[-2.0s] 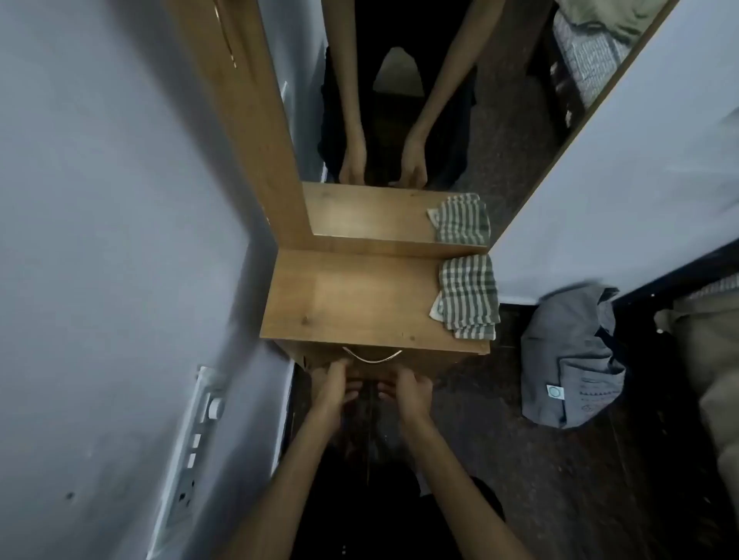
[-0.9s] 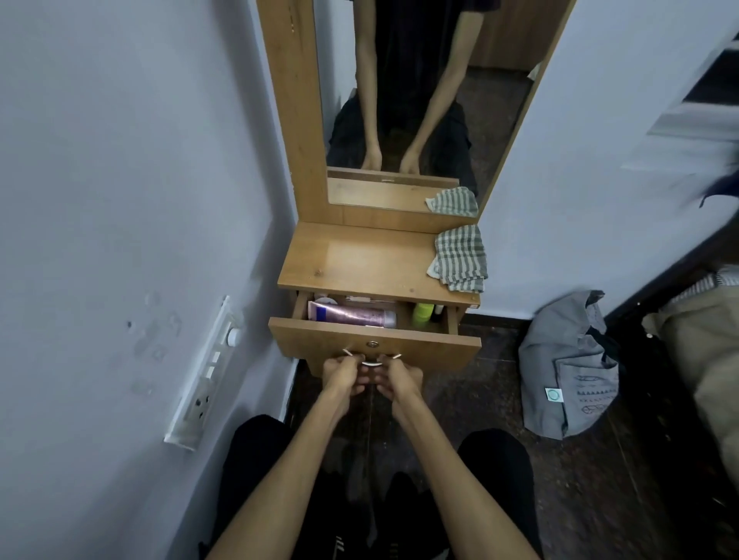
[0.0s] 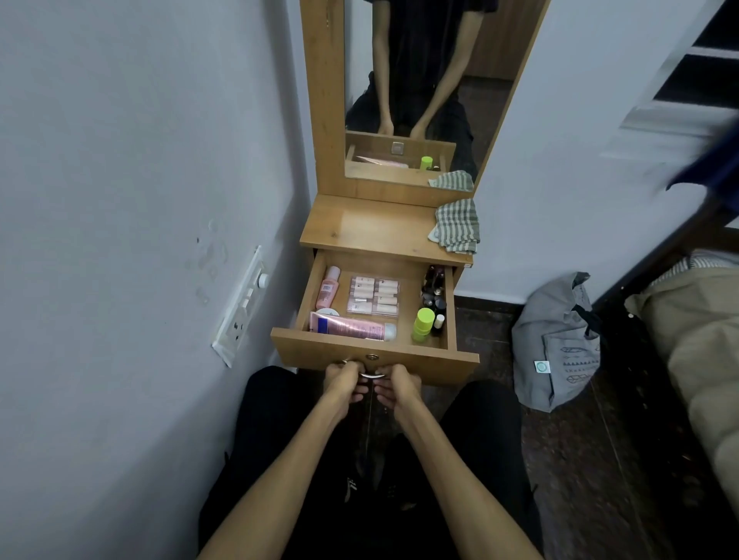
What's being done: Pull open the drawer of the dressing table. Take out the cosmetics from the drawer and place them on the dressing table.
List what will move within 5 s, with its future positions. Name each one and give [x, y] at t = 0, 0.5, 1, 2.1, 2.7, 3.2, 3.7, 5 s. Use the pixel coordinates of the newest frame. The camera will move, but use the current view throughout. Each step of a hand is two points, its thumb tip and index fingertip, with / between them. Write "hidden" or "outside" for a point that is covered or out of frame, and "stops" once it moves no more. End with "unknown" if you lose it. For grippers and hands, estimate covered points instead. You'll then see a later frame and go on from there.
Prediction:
clear box with pink contents: [373, 296] [373, 296] [373, 296] [373, 296] [372, 316] [373, 305] [374, 265] [339, 201]
left hand: [361, 369]/[365, 372] [359, 375]/[365, 380] [359, 376]/[368, 383] [360, 281]/[358, 285] [361, 292]/[359, 294] [358, 275]/[356, 272] [349, 238]/[352, 233] [324, 198]/[328, 187]
right hand: [387, 373]/[377, 375] [381, 379]/[374, 384] [388, 381]/[375, 385] [388, 279]/[383, 288] [379, 288]/[393, 290] [384, 282]/[392, 285] [393, 253]/[395, 249] [360, 204]/[361, 200]

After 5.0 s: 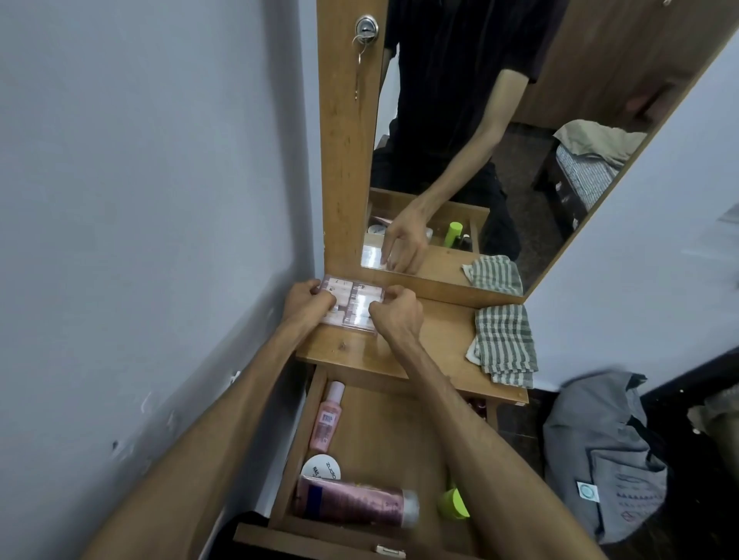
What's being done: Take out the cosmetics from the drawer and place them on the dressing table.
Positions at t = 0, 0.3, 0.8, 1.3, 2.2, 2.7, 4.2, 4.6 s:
clear box with pink contents: [350, 304] [365, 316] stops
pink lotion tube: [356, 502] [356, 502] [356, 502] [336, 501] [339, 366] [324, 307] [322, 301] [322, 301]
left hand: [331, 300]/[337, 285] [316, 304]/[314, 295] [338, 428]/[352, 431] [313, 487]/[328, 474] [322, 369]/[315, 337] [311, 304]/[306, 281] [322, 446]/[309, 431] [310, 465]/[311, 450]
right hand: [377, 310]/[378, 301] [382, 323]/[380, 314] [363, 446]/[351, 443] [345, 523]/[339, 489] [345, 378]/[354, 358] [330, 317]/[339, 302] [336, 426]/[348, 455] [327, 413]/[332, 437]

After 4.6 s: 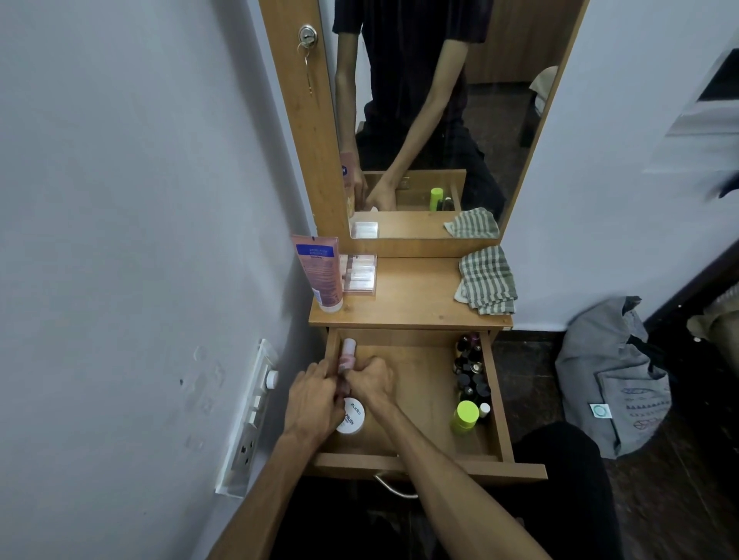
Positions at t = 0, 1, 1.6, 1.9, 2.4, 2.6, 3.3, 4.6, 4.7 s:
small pink bottle with pale cap: [345, 364] [353, 368] [356, 290] [355, 281] [351, 283] stops
round white cream jar: [349, 416] [349, 416] [349, 416] [349, 416] [349, 416] [349, 416] [345, 417] [373, 305] [373, 306]
left hand: [336, 407]/[335, 395] [358, 395]/[348, 389] [350, 321]/[350, 310] [347, 308]/[350, 299] [344, 314]/[350, 305] [342, 320]/[348, 311] [335, 409]/[340, 396] [366, 334]/[364, 318] [367, 339]/[364, 322]
right hand: [344, 366]/[351, 385] [348, 363]/[352, 373] [349, 308]/[356, 296] [348, 295]/[357, 284] [343, 301]/[355, 289] [344, 306]/[363, 288] [342, 427]/[355, 405] [365, 318]/[384, 295] [369, 320]/[388, 289]

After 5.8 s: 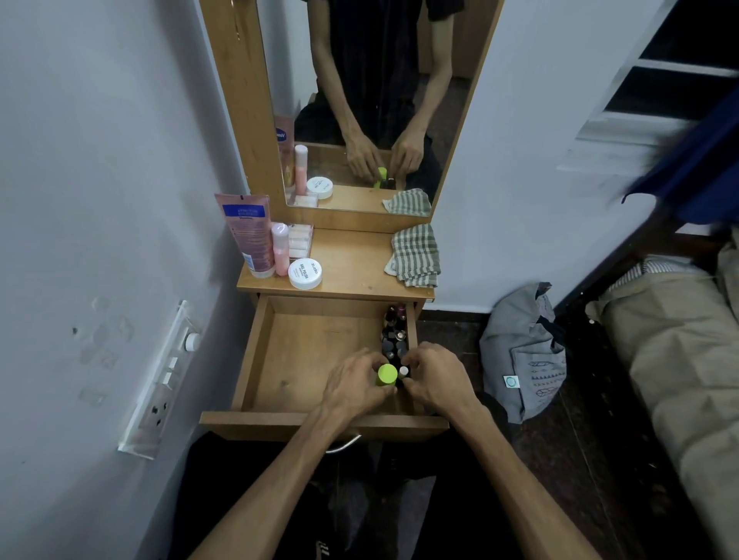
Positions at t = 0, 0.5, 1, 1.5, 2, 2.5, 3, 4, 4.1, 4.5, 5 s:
lime green bottle: [387, 375] [380, 378] [372, 366] [342, 248] [321, 221] [321, 218] [323, 220] [326, 213] stops
small dark bottle with white cap: [403, 374] [403, 373] [393, 376] [355, 262] [333, 221] [333, 219] [335, 218] [342, 220] stops
green nail polish with black cap: hidden hidden hidden [386, 365] [386, 365] [386, 365] [386, 365] [386, 365] [386, 365] [389, 359] [373, 355]
black cosmetic bottle: hidden hidden hidden [400, 363] [400, 363] [400, 363] [400, 363] [400, 363] [400, 363] [403, 355] [388, 352]
left hand: [396, 386]/[389, 363] [386, 385]/[382, 369] [382, 372]/[376, 357] [348, 246]/[344, 236] [315, 214]/[314, 211] [317, 210]/[315, 209] [324, 212]/[315, 205] [382, 345]/[383, 336] [390, 354]/[388, 342] [389, 361]/[392, 352] [373, 344]/[374, 338]
right hand: [406, 373]/[403, 363] [402, 370]/[405, 367] [395, 372]/[401, 369] [353, 256]/[361, 256] [336, 220]/[334, 218] [335, 220]/[333, 218] [333, 215]/[337, 214] [405, 339]/[402, 335] [409, 347]/[406, 342] [401, 361]/[400, 342] [390, 351]/[399, 342]

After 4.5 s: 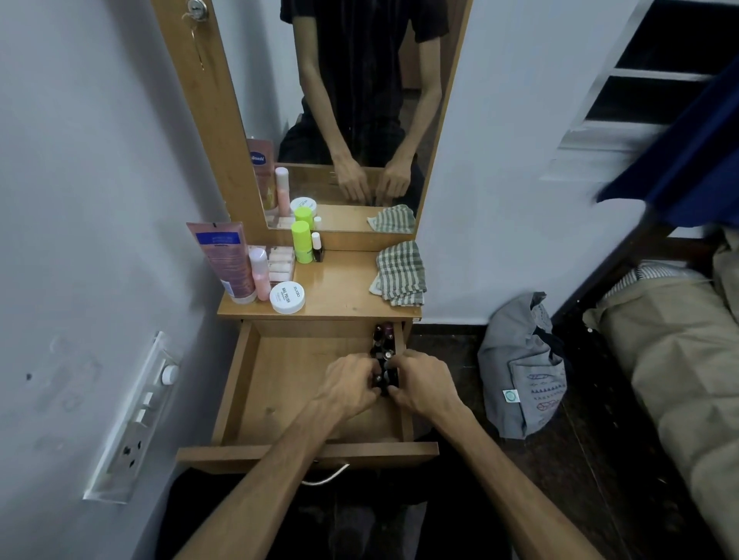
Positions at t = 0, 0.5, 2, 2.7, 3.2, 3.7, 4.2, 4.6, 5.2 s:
green nail polish with black cap: [376, 382] [358, 380] [302, 260] stops
black cosmetic bottle: [391, 378] [373, 376] [317, 254] stops
glass nail polish with dark cap: hidden hidden [375, 368] [375, 368] [375, 368] [376, 368] [371, 373] [361, 376] [337, 324]
brownish nail polish with black cap: hidden hidden [386, 369] [386, 369] [389, 367] [391, 364] [389, 372] [383, 378] [357, 333]
left hand: [375, 386]/[378, 376] [356, 369]/[357, 363] [297, 246]/[297, 233] [316, 260]/[313, 260] [369, 351]/[369, 344] [376, 371]/[370, 361] [376, 377]/[369, 371] [367, 379]/[363, 376] [344, 326]/[338, 319]
right hand: [388, 384]/[387, 364] [373, 377]/[383, 366] [321, 252]/[318, 246] [339, 274]/[330, 268] [383, 347]/[379, 343] [389, 367]/[388, 355] [383, 372]/[389, 364] [378, 377]/[382, 370] [351, 331]/[354, 328]

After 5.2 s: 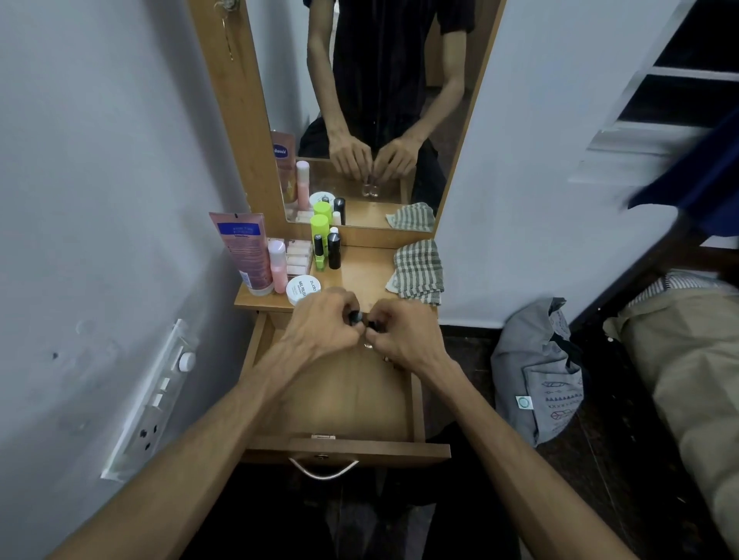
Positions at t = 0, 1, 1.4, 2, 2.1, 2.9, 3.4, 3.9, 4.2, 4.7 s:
glass nail polish with dark cap: [353, 320] hidden hidden hidden [319, 265] [319, 265] [319, 265] [319, 265] hidden hidden
brownish nail polish with black cap: [373, 330] [335, 255] [333, 257] [334, 264] [335, 265] [335, 265] [335, 265] [335, 265] hidden hidden
slim nail polish with black cap: hidden [390, 353] [390, 353] [390, 353] [390, 353] [393, 356] [383, 358] [341, 303] [331, 274] [331, 269]
nail polish with metallic cap: hidden [402, 358] [402, 358] [402, 358] [402, 358] [403, 356] [399, 360] [365, 314] [341, 280] [338, 274]
left hand: [360, 323]/[354, 315] [322, 256]/[317, 255] [321, 257]/[315, 253] [347, 291]/[348, 283] [363, 309]/[364, 300] [393, 361]/[393, 350] [386, 363]/[381, 357] [343, 305]/[340, 295] [328, 276]/[326, 271] [328, 269]/[320, 265]
right hand: [367, 328]/[370, 325] [337, 263]/[331, 257] [339, 265]/[334, 253] [377, 296]/[371, 289] [387, 309]/[378, 304] [404, 357]/[408, 351] [399, 362]/[404, 356] [364, 316]/[372, 307] [342, 282]/[348, 278] [338, 275]/[340, 268]

